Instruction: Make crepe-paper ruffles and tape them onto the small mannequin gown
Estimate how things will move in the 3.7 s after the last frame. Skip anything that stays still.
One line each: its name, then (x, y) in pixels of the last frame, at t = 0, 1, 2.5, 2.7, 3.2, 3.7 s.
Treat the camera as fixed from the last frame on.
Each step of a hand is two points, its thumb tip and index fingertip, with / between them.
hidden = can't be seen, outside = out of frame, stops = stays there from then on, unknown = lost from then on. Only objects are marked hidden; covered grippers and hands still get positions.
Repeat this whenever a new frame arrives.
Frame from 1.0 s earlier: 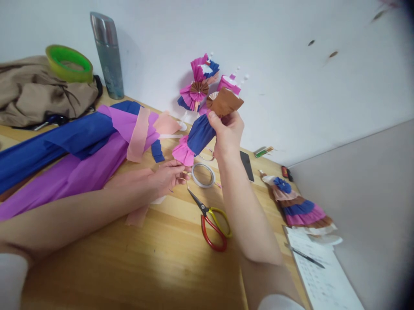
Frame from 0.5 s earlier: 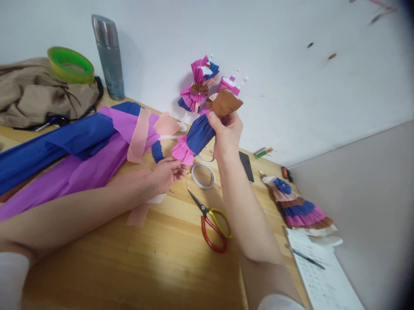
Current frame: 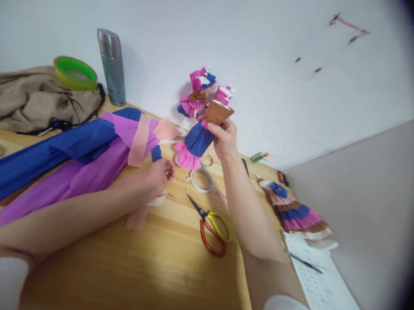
white tape roll: (201, 180) (201, 180) (201, 180) (202, 180) (204, 184) (207, 193)
red and yellow scissors: (209, 225) (209, 225) (209, 225) (209, 225) (209, 225) (190, 242)
left hand: (171, 155)/(174, 158) (166, 150)/(168, 156) (188, 189)/(188, 191) (187, 187)/(184, 193) (188, 187)/(189, 193) (189, 193)/(196, 200)
right hand: (206, 125)/(206, 119) (206, 168)/(203, 167) (194, 199)/(193, 199) (201, 191)/(196, 186) (216, 197)/(214, 198) (215, 199)/(220, 204)

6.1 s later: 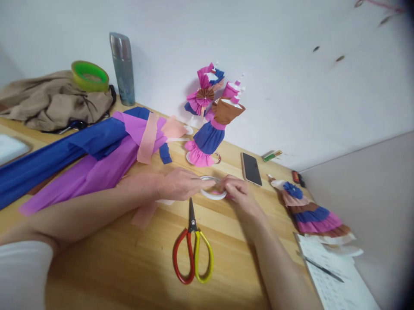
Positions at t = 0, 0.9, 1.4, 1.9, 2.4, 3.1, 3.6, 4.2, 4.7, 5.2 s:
peach crepe-paper strip: (148, 138) (142, 137) (129, 97) (113, 93) (150, 182) (123, 136) stops
small magenta crepe-paper piece: (136, 127) (150, 126) (145, 93) (158, 98) (184, 177) (168, 216) (174, 193) (183, 185) (187, 177) (151, 145)
left hand: (197, 185)/(213, 183) (143, 129)/(144, 125) (128, 90)/(124, 85) (134, 77)/(136, 74) (158, 157)/(152, 157) (128, 123)/(131, 122) (176, 156)/(187, 148) (177, 174)/(174, 173) (171, 167)/(167, 167) (131, 115)/(135, 119)
right hand: (225, 183)/(224, 195) (203, 202)/(211, 209) (203, 203)/(208, 209) (160, 227)/(154, 213) (181, 182)/(170, 175) (176, 215)/(183, 214) (178, 190)/(187, 196) (186, 177)/(192, 182) (196, 172)/(208, 181) (229, 145)/(229, 140)

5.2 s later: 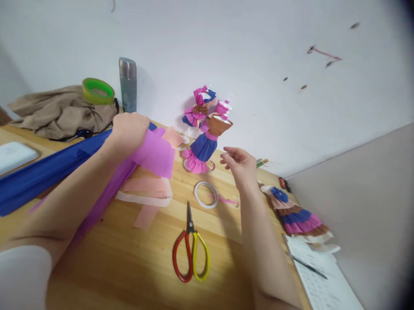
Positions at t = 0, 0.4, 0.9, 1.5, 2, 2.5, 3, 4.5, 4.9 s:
small mannequin in brown and blue gown: (205, 145) (205, 145) (207, 147) (199, 154) (187, 180) (181, 191) (179, 188) (183, 189) (183, 190)
pink crepe-paper ruffle: (195, 164) (195, 164) (196, 164) (191, 179) (181, 205) (175, 209) (168, 207) (194, 203) (195, 204)
left hand: (139, 127)/(141, 130) (151, 125)/(149, 119) (185, 151)/(185, 152) (196, 150)/(197, 135) (198, 164)/(195, 164) (191, 174)/(182, 176) (183, 171)/(181, 177) (181, 189)/(183, 191) (181, 190)/(183, 194)
right hand: (222, 154)/(222, 150) (213, 138)/(223, 125) (211, 132)/(213, 127) (198, 135)/(200, 127) (190, 144)/(188, 154) (201, 193)/(199, 192) (177, 205)/(170, 208) (196, 198)/(190, 194) (192, 193)/(192, 199)

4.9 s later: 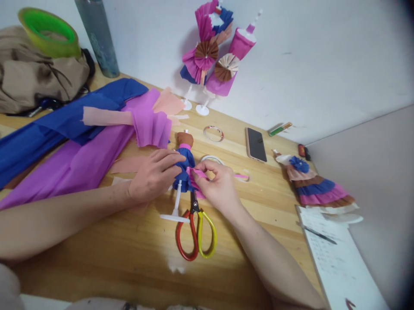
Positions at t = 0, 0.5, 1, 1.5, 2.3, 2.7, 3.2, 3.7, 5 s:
left hand: (179, 169)/(181, 174) (179, 172)/(180, 177) (186, 172)/(189, 173) (184, 176)/(194, 177) (181, 173)/(189, 173) (185, 173)/(192, 170) (181, 175)/(186, 180) (182, 174)/(187, 176) (184, 176)/(189, 182)
right hand: (194, 171)/(193, 179) (202, 164)/(204, 170) (190, 172)/(198, 180) (193, 169)/(195, 175) (203, 163)/(204, 169) (200, 164)/(202, 170) (207, 164)/(208, 169) (208, 165)/(209, 170) (203, 166)/(206, 172)

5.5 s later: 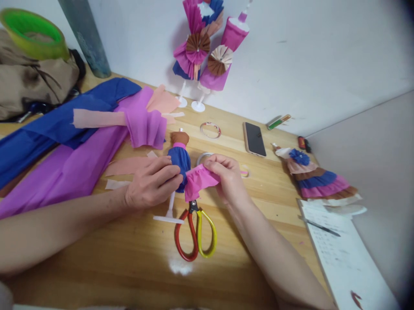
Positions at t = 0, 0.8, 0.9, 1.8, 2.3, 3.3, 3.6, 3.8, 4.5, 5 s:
pink crepe-paper ruffle: (200, 180) (201, 180) (201, 180) (203, 179) (204, 179) (207, 189) (207, 186) (207, 185) (181, 181) (173, 172)
left hand: (177, 176)/(182, 183) (177, 177)/(180, 182) (177, 177)/(180, 182) (174, 178)/(179, 181) (175, 177)/(178, 182) (183, 188)/(179, 194) (180, 183)/(177, 192) (177, 183)/(176, 192) (171, 170)/(164, 182) (172, 164)/(167, 172)
right hand: (204, 163)/(208, 170) (206, 164)/(209, 169) (207, 164)/(210, 170) (208, 161)/(217, 172) (211, 162)/(217, 171) (212, 172)/(214, 173) (216, 165)/(204, 169) (221, 164)/(202, 168) (200, 162)/(204, 161) (182, 186)/(186, 186)

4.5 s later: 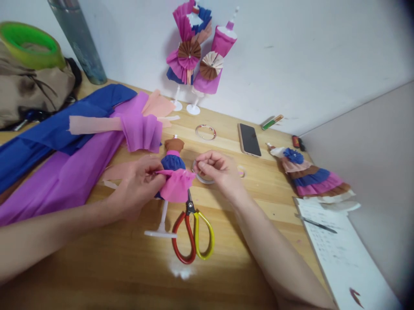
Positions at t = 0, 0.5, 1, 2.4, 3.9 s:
pink crepe-paper ruffle: (176, 183) (169, 175) (170, 167) (172, 171) (205, 197)
left hand: (166, 173)/(159, 185) (167, 167)/(163, 175) unknown
right hand: (194, 165)/(198, 163) (178, 188)/(182, 188) (173, 196)/(179, 191) (182, 190)/(188, 188) (191, 186)/(189, 180)

